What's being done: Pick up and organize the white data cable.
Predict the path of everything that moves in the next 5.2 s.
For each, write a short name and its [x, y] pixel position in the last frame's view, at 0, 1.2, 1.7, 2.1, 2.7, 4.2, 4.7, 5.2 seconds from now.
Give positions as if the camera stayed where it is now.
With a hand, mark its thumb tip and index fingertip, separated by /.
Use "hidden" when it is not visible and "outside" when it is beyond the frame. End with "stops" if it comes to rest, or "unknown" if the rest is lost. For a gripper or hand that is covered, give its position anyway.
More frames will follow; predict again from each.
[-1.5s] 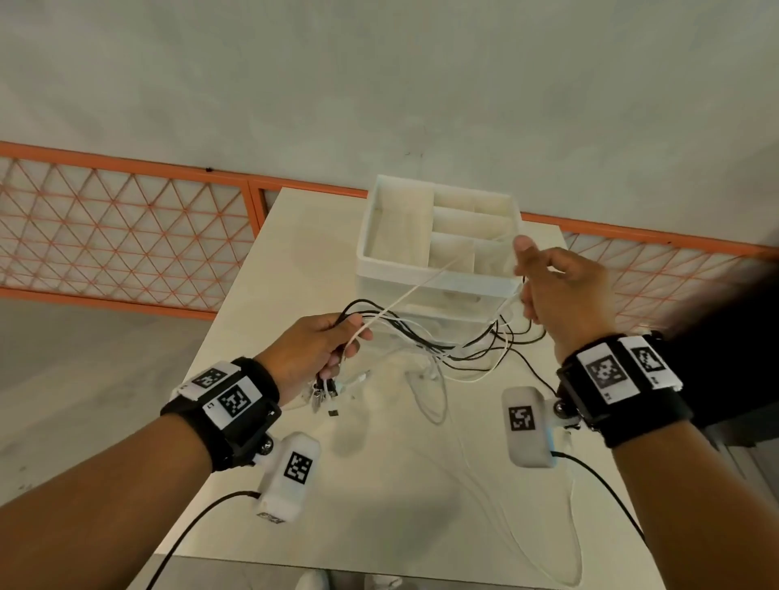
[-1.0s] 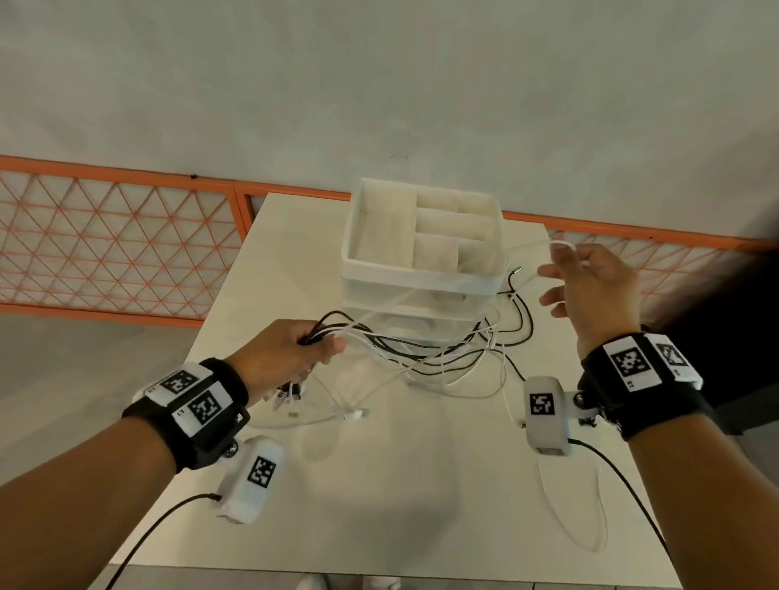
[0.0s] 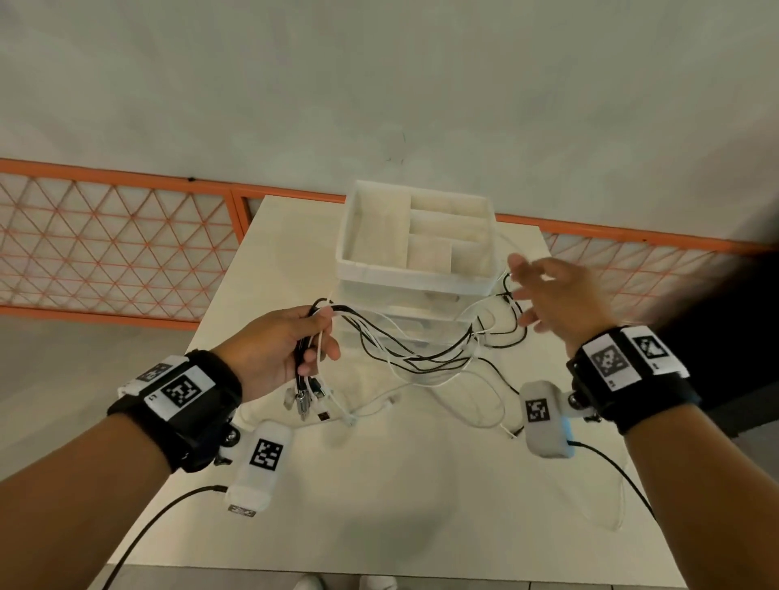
bundle of black and white data cables: [399, 353] [402, 339] [411, 361] [413, 361] [389, 349] [385, 305] [402, 362] [402, 361]
left hand: [332, 315]/[329, 329] [372, 320]/[362, 328] [356, 349]/[359, 355] [348, 324]/[351, 345] [379, 331]/[374, 342] [394, 301]/[398, 311] [330, 317]/[303, 334] [319, 314]/[302, 336]
right hand: [511, 251]/[512, 275] [455, 271]/[458, 287] [510, 295]/[522, 290] [519, 331]/[510, 290] [389, 377]/[393, 293] [400, 310]/[396, 316] [515, 297]/[528, 327] [555, 174]/[530, 225]

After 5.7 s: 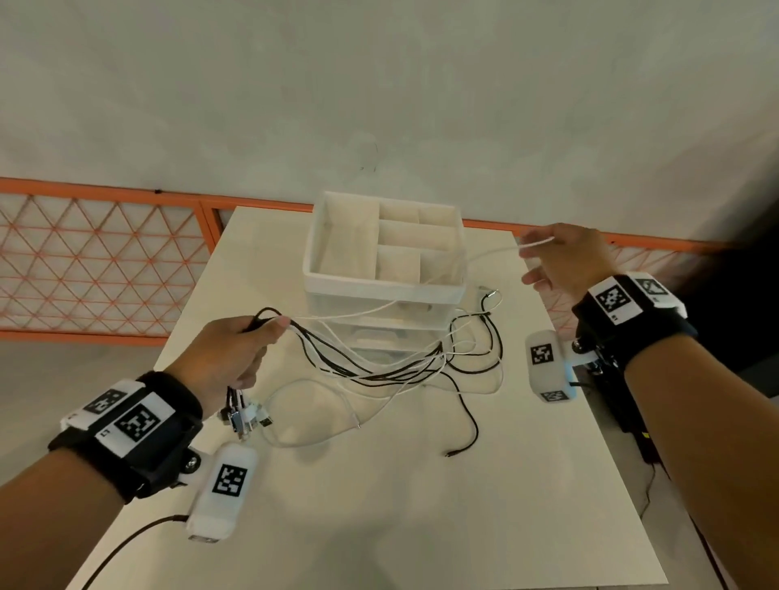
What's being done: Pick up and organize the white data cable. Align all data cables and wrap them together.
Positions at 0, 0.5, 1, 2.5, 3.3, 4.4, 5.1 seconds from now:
bundle of black and white data cables: [371, 370] [376, 376] [364, 381] [388, 326] [370, 328] [336, 319] [311, 320]
left hand: [288, 318]/[273, 339] [299, 341]/[297, 348] [288, 362]/[287, 371] [365, 330]/[358, 315] [344, 277]/[340, 321] [296, 283]/[320, 305] [254, 250]/[311, 279]
right hand: [533, 244]/[524, 239] [381, 442]/[378, 433] [356, 437]/[364, 437] [378, 340]/[369, 316] [345, 326]/[337, 312] [318, 310]/[322, 292] [304, 325]/[303, 314]

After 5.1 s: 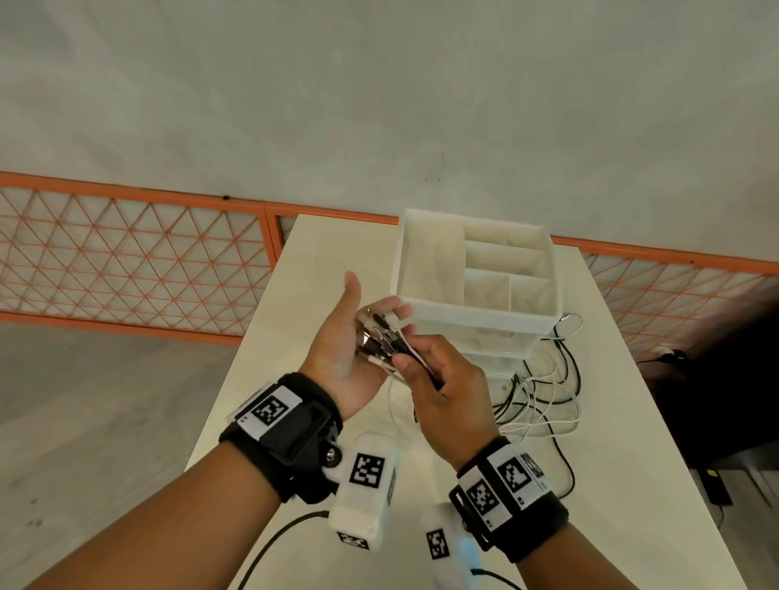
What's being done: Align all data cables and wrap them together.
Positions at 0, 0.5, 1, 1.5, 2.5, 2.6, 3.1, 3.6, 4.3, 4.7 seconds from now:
bundle of black and white data cables: [408, 350] [398, 348] [414, 359] [409, 359] [444, 330] [444, 324] [435, 292] [430, 337] [391, 290] [414, 335]
left hand: [354, 275]/[406, 305] [377, 294]/[397, 294] [401, 307]/[399, 308] [387, 322]/[380, 328] [450, 276]/[424, 327] [440, 271]/[408, 329] [399, 195]/[369, 223] [409, 261]/[375, 291] [317, 178]/[304, 213] [390, 221]/[364, 255]
right hand: [401, 355]/[399, 343] [407, 339]/[397, 324] [392, 373]/[396, 341] [397, 370]/[402, 353] [433, 330]/[437, 321] [443, 331]/[453, 326] [475, 392]/[498, 425] [492, 437]/[493, 384] [499, 386]/[533, 405] [483, 377]/[484, 312]

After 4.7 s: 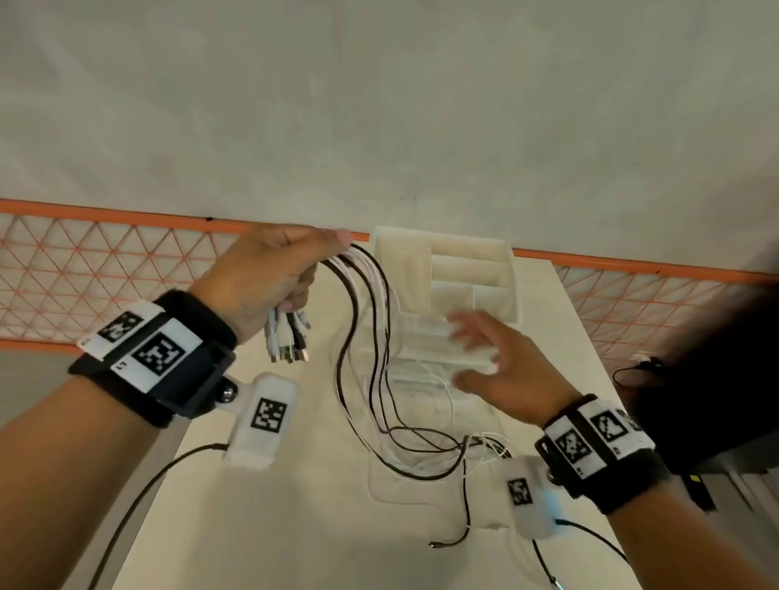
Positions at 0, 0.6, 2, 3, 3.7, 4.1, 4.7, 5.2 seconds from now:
bundle of black and white data cables: [371, 341] [402, 310] [416, 321] [435, 290] [387, 275] [419, 283] [395, 271] [432, 291]
left hand: [347, 237]/[322, 268] [305, 288]/[307, 320] [322, 444]/[312, 423] [392, 248]/[378, 282] [360, 221]/[356, 253] [412, 245]/[406, 281] [366, 226]/[366, 265] [425, 269]/[415, 303]
right hand: [444, 381]/[445, 320] [485, 318]/[502, 336] [469, 270]/[488, 303] [500, 317]/[509, 350] [477, 415]/[489, 408] [394, 310]/[412, 315] [469, 395]/[473, 404] [432, 314]/[448, 339]

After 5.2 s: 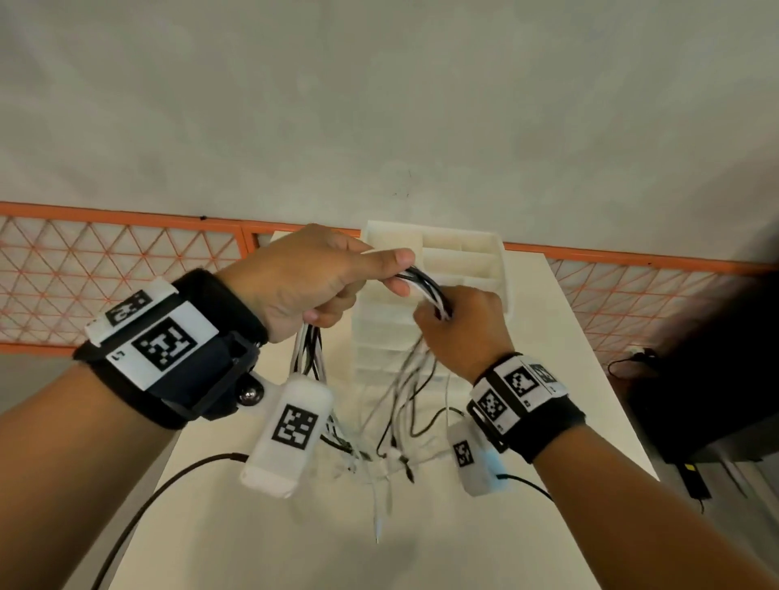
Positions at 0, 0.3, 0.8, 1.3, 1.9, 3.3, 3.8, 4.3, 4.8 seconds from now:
bundle of black and white data cables: [420, 281] [407, 299] [388, 278] [374, 252] [399, 238] [407, 263] [420, 307] [469, 385] [485, 374]
left hand: [410, 257]/[403, 292] [374, 254]/[368, 288] [368, 238]/[368, 273] [339, 195]/[349, 233] [368, 184]/[374, 226] [394, 229]/[367, 258] [397, 237]/[349, 294] [448, 350]/[416, 391] [443, 372]/[437, 396]
right hand: [422, 304]/[438, 329] [450, 382]/[454, 381] [511, 376]/[503, 373] [513, 400]/[515, 405] [418, 443]/[420, 456] [457, 369]/[457, 317] [470, 392]/[476, 400] [525, 357]/[532, 366] [536, 314]/[523, 290]

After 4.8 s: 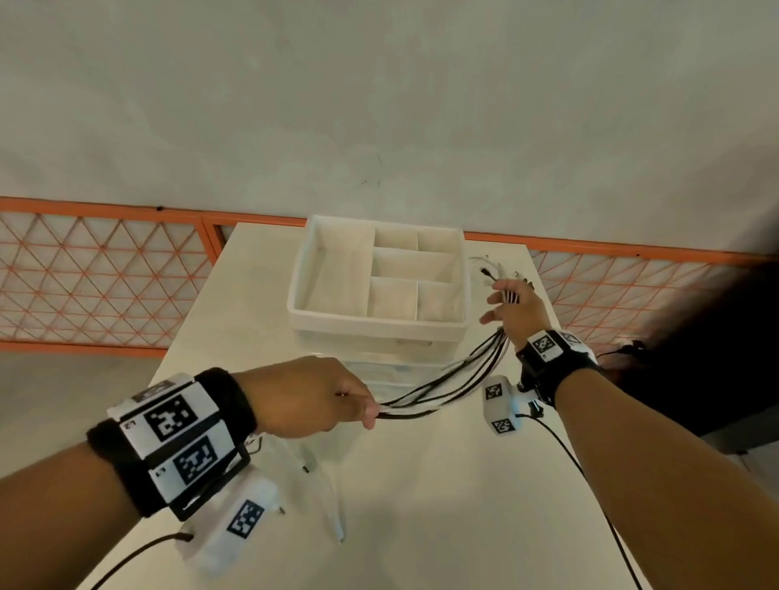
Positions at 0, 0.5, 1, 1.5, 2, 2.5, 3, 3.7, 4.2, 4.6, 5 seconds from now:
bundle of black and white data cables: [438, 389] [439, 421] [376, 401] [359, 464] [321, 392] [312, 390] [306, 400] [317, 409] [315, 408] [314, 431] [318, 432]
left hand: [377, 396]/[373, 422] [393, 399]/[375, 427] [304, 426]/[286, 438] [294, 390]/[277, 413] [295, 414]/[288, 427] [224, 356]/[294, 384] [282, 344]/[311, 370] [271, 352]/[300, 382] [291, 353]/[313, 391] [293, 341]/[314, 386] [284, 337]/[300, 377]
right hand: [503, 317]/[491, 291] [486, 389]/[474, 370] [452, 402]/[447, 405] [416, 484]/[402, 414] [335, 400]/[322, 386] [314, 392]/[302, 366] [294, 400]/[279, 382] [309, 397]/[310, 376] [275, 404]/[277, 388] [311, 377]/[299, 392] [297, 400]/[303, 374]

